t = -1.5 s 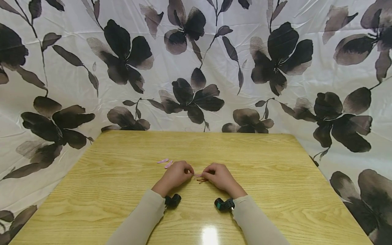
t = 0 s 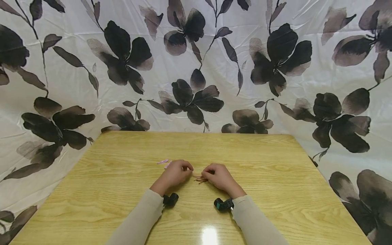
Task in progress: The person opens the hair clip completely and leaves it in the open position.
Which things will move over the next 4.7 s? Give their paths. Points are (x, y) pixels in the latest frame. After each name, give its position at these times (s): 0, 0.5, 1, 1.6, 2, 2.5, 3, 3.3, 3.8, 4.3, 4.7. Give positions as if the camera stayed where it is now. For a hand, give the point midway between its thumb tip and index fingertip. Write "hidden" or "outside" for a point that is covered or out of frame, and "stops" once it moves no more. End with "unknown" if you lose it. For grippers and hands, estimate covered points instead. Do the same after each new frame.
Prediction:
red hair clip: hidden (185, 171) (185, 171) (185, 171) (185, 171) (185, 170) (185, 169) (186, 167) (189, 163) (192, 162) (195, 163)
left hand: (188, 170) (182, 166) (180, 164) (179, 164) (179, 165) (179, 166) (177, 165) (178, 163) (179, 162) (182, 162) (185, 163)
right hand: (196, 173) (194, 172) (191, 170) (185, 170) (182, 174) (182, 174) (183, 174) (184, 173) (187, 165) (191, 163) (194, 164)

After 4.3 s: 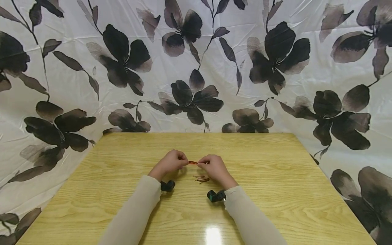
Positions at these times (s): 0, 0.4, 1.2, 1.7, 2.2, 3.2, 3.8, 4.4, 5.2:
red hair clip: (192, 163) (195, 163) (197, 166) (197, 165) (198, 167) (199, 168) stops
left hand: (182, 162) (185, 163) (188, 166) (189, 166) (191, 166) stops
right hand: (192, 163) (194, 164) (196, 166) (196, 166) stops

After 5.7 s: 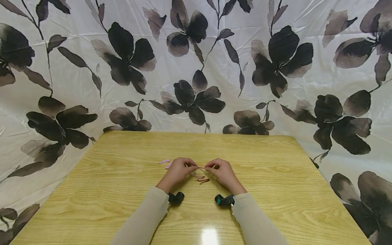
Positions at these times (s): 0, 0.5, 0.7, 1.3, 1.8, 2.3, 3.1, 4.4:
left hand: (192, 167) (190, 168) (189, 169) (187, 171) (187, 171) (187, 172) (187, 170) (175, 157)
right hand: (200, 167) (198, 169) (197, 169) (196, 170) (196, 171) (196, 171) (196, 170) (186, 164)

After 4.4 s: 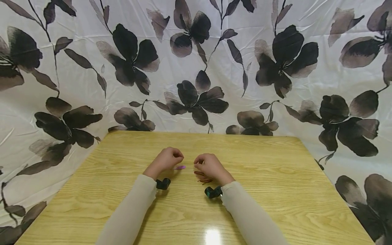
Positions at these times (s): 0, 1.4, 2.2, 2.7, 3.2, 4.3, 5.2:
purple-pink hair clip: (181, 167) (181, 167) (180, 168) (181, 166) (182, 165) (192, 160) (198, 161)
left hand: (178, 157) (171, 167) (171, 168) (171, 168) (172, 166) (183, 160) (190, 161)
right hand: (189, 164) (180, 164) (178, 166) (179, 166) (180, 165) (189, 160) (197, 161)

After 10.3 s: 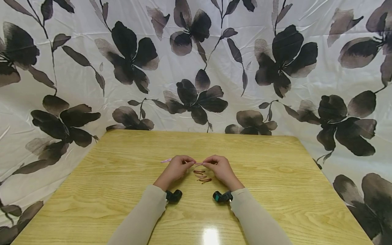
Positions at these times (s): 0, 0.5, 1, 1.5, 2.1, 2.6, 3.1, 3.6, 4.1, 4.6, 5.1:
left hand: (190, 162) (190, 162) (192, 163) (192, 165) (191, 166) (191, 166) (191, 165) (192, 165) (189, 160) (182, 156) (174, 155)
right hand: (197, 162) (197, 164) (198, 164) (199, 165) (199, 167) (199, 166) (198, 166) (198, 164) (197, 161) (193, 159) (186, 159)

